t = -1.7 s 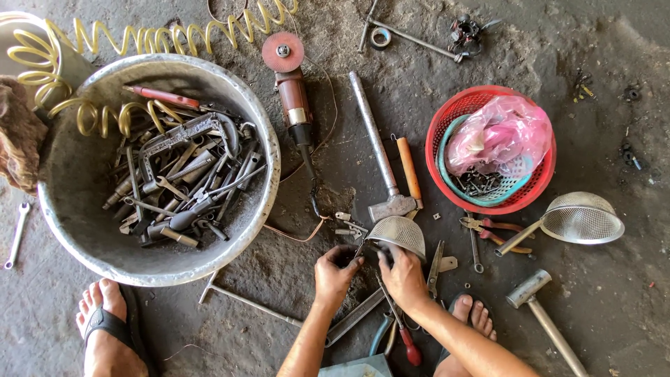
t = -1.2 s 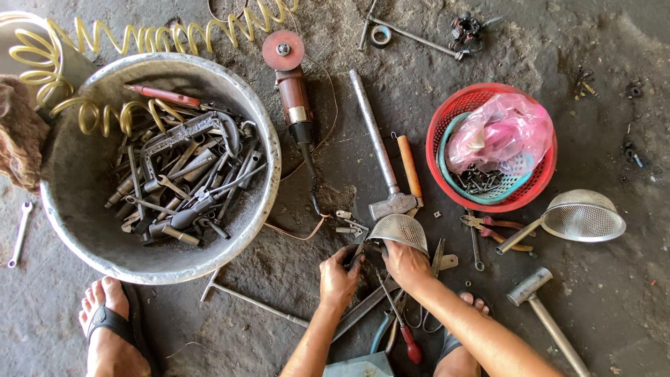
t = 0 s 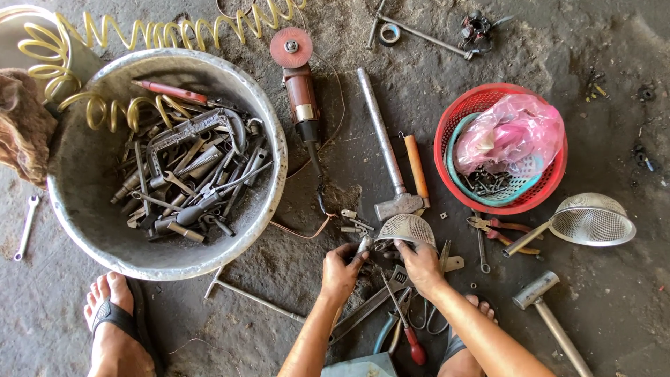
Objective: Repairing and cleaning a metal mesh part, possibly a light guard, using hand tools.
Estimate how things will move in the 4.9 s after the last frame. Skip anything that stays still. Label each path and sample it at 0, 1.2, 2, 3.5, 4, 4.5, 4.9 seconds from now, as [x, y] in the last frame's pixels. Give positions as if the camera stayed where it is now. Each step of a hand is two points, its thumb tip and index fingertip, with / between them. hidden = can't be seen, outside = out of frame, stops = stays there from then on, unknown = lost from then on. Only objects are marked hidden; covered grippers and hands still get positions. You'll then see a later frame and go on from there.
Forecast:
metal mesh strainer bowl: [406, 232] [411, 235] [418, 235] [450, 239] [473, 236] stops
wooden strainer handle with metal shank: [344, 293] [343, 303] [367, 258] [375, 301] [396, 326] stops
left hand: [367, 254]/[362, 247] [368, 260]/[366, 248] [381, 260]/[373, 250] [393, 252]/[397, 248] [410, 264]/[413, 254] [413, 265]/[410, 259] [412, 265]/[407, 263]
right hand: [396, 243]/[390, 247] [384, 252]/[379, 253] [389, 250]/[389, 252] [409, 248]/[414, 246] [421, 247]/[429, 244] [422, 254]/[430, 245] [422, 256]/[430, 243]

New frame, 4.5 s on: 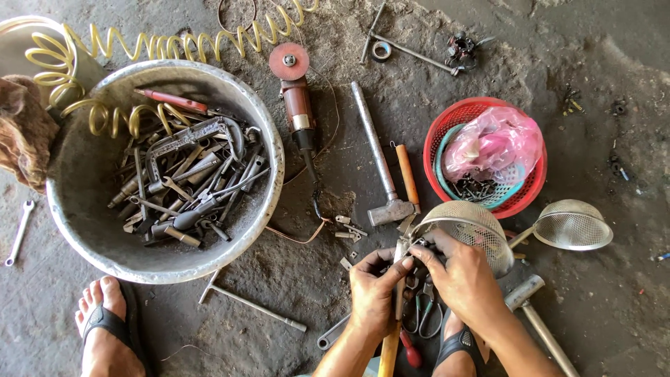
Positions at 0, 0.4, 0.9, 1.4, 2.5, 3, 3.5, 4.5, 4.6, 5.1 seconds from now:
metal mesh strainer bowl: [467, 232] [465, 234] [455, 221] [458, 229] [456, 232] [449, 232] [451, 235] [450, 241] [451, 238] [451, 254]
left hand: [408, 261]/[406, 256] [408, 261]/[403, 259] [406, 269]/[407, 261] [408, 269]/[405, 253] [403, 259]/[397, 249] [407, 264]/[399, 252] [405, 263]/[397, 255] [404, 261]/[398, 252] [404, 260]/[398, 251] [399, 257]/[391, 247]
right hand: [417, 249]/[424, 242] [417, 253]/[424, 241] [422, 249]/[429, 239] [419, 253]/[427, 242] [425, 246]/[435, 238] [414, 249]/[423, 242] [409, 251]/[418, 245] [405, 244]/[418, 237] [405, 243]/[419, 235] [404, 250]/[414, 249]

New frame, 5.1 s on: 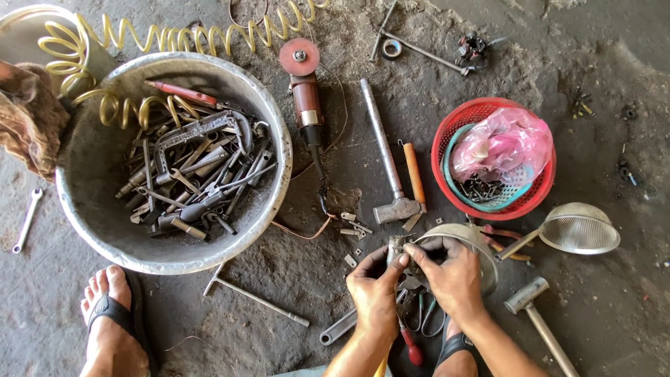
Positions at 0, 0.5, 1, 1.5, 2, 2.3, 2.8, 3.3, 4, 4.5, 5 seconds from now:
metal mesh strainer bowl: [456, 254] [453, 257] [450, 243] [450, 249] [449, 267] [452, 264] [425, 231] [435, 231] [440, 266] [429, 259] [427, 258]
wooden strainer handle with metal shank: [389, 318] [392, 318] [394, 318] [394, 316] [387, 315] [388, 315] [402, 320] [401, 328] [394, 327] [388, 327] [385, 329]
left hand: [405, 256]/[396, 246] [401, 261]/[395, 248] [402, 260]/[399, 249] [401, 259]/[399, 249] [398, 260]/[392, 244] [399, 259]/[393, 245] [408, 267]/[411, 260] [405, 272]/[409, 270] [400, 267]/[402, 268] stops
right hand: [409, 249]/[419, 249] [406, 250]/[416, 251] [408, 244]/[419, 241] [406, 248]/[417, 247] [409, 251]/[425, 256] [408, 251]/[420, 251] [423, 255]/[422, 247] [420, 264]/[420, 257] [415, 266]/[418, 264] stops

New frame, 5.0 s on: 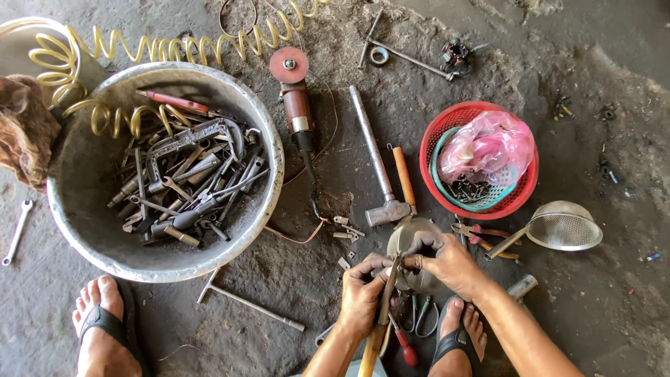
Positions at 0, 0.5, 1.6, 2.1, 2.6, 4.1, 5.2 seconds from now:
metal mesh strainer bowl: [420, 254] [417, 259] [376, 240] [372, 245] [371, 247] [417, 307] [405, 279]
wooden strainer handle with metal shank: [380, 325] [379, 326] [389, 319] [409, 321] [477, 283] [509, 288] [469, 317]
left hand: [393, 269]/[397, 269] [388, 270]/[394, 270] [375, 256]/[374, 235] [375, 274]/[383, 229] [379, 267]/[371, 254] [418, 308]/[418, 293] [404, 282]/[402, 268]
right hand: [407, 263]/[408, 257] [398, 263]/[398, 257] [393, 263]/[401, 253] [384, 253]/[388, 253] [387, 268]/[387, 254] [436, 310]/[447, 297] [431, 281]/[435, 273]

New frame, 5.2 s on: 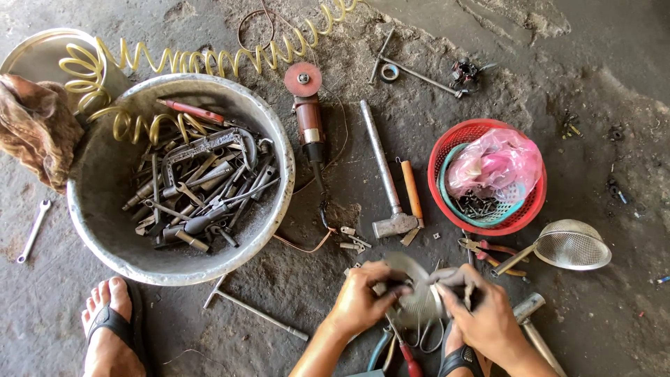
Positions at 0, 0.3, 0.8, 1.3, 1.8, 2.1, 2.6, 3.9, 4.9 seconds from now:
metal mesh strainer bowl: [408, 290] [390, 248] [397, 240] [372, 253] [374, 256] [377, 250] stops
wooden strainer handle with metal shank: [471, 330] [455, 347] [420, 316] [376, 335] [358, 333] [337, 317] [301, 316] [327, 321] [342, 288]
left hand: [408, 293]/[406, 280] [385, 281]/[387, 275] [378, 275]/[382, 269] [360, 282]/[360, 274] [365, 313]/[356, 277] [362, 304]/[361, 276] [339, 286]/[338, 284] [351, 284]/[346, 275] [357, 276]/[351, 276]
right hand: [435, 293]/[439, 286] [419, 286]/[436, 265] [410, 257]/[408, 266] [378, 282]/[380, 299] [378, 277]/[368, 300] [384, 268]/[383, 289] [373, 271]/[369, 251] [362, 272]/[374, 273] [374, 277]/[368, 269]

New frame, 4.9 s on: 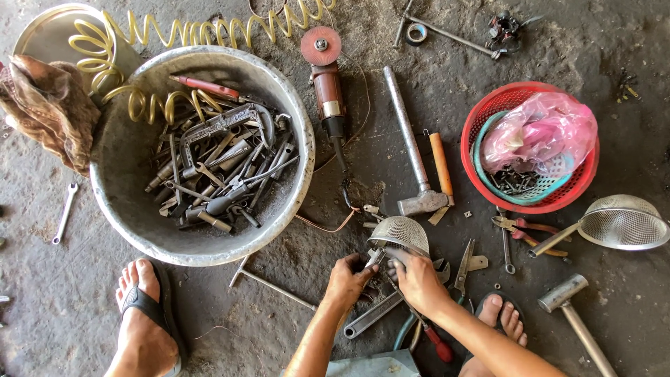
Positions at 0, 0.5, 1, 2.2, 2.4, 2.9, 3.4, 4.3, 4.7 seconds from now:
wooden strainer handle with metal shank: [362, 278] [362, 278] [365, 274] [369, 271] [369, 272] [372, 275] [359, 317] stops

